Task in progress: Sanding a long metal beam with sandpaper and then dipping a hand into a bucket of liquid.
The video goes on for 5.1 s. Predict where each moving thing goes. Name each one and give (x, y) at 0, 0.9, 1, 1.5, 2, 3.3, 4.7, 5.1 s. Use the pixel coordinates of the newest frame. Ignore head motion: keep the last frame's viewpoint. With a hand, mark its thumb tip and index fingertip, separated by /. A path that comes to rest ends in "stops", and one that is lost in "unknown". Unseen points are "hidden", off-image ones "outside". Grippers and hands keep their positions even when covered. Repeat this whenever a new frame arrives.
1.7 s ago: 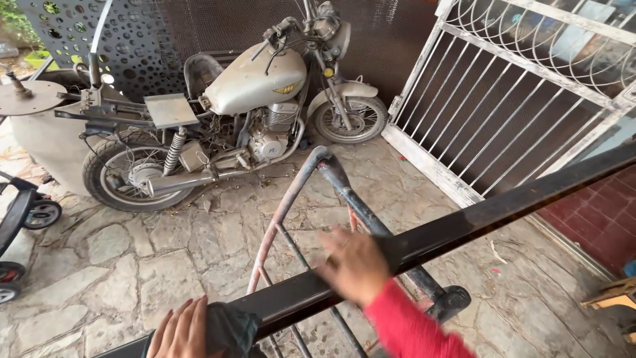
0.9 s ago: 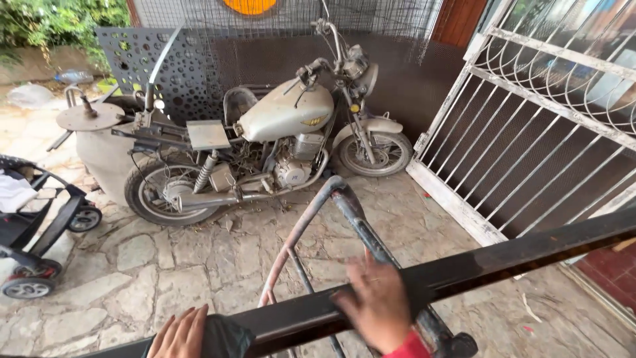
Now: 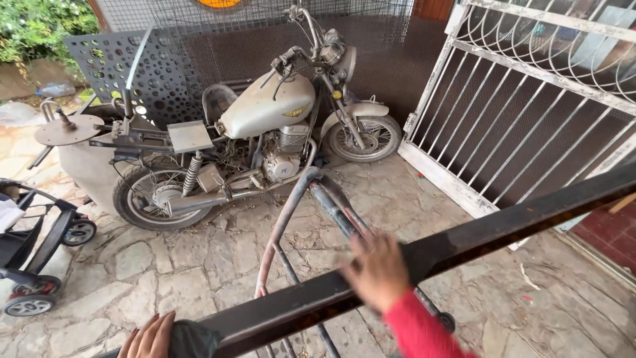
dark sandpaper sheet: (394, 266) (379, 260) (365, 260) (320, 278) (315, 289) (260, 314) (314, 287) (268, 314)
dark green cloth: (189, 340) (191, 338) (193, 337) (197, 338) (187, 344) outside (187, 350) (182, 351)
left hand: (176, 340)/(173, 311) (169, 334)/(175, 311) (175, 336)/(175, 310) (179, 330)/(181, 314) (160, 335)/(172, 316) outside/(166, 317) (191, 343)/(175, 314) outside/(171, 314)
right hand: (332, 258)/(349, 239) (320, 245)/(343, 225) (288, 239)/(307, 232) (248, 280)/(281, 281) (242, 299)/(265, 255) (178, 347)/(208, 286) (240, 267)/(279, 252) (238, 292)/(280, 250)

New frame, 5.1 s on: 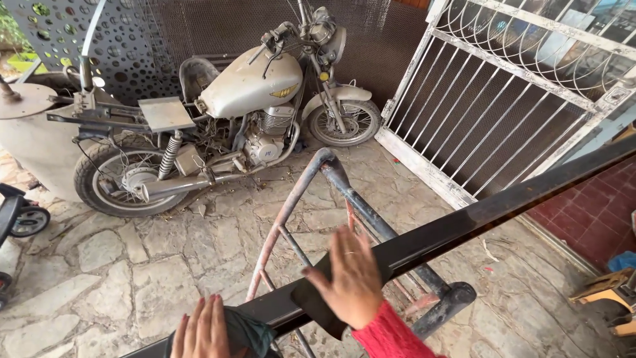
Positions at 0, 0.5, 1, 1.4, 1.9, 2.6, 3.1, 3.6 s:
dark sandpaper sheet: (333, 290) (377, 257) (382, 250) (374, 252) (352, 266) (418, 238) (427, 235) (421, 248)
left hand: (258, 341)/(217, 298) (256, 334)/(217, 297) (250, 335)/(217, 297) (241, 346)/(219, 296) (255, 335)/(217, 297) (218, 316)/(215, 298) stops
right hand: (303, 271)/(333, 228) (327, 237)/(365, 213) (319, 233)/(348, 215) (308, 235)/(329, 217) (290, 256)/(308, 228) (360, 213)/(374, 207) (374, 219)/(385, 196) (363, 245)/(364, 216)

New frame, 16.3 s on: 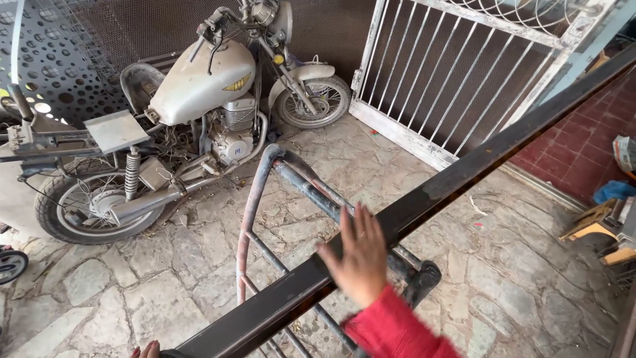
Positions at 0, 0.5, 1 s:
dark sandpaper sheet: (364, 243) (407, 219) (388, 229)
right hand: (327, 235)/(346, 209) (349, 210)/(375, 186) (408, 223)/(433, 210)

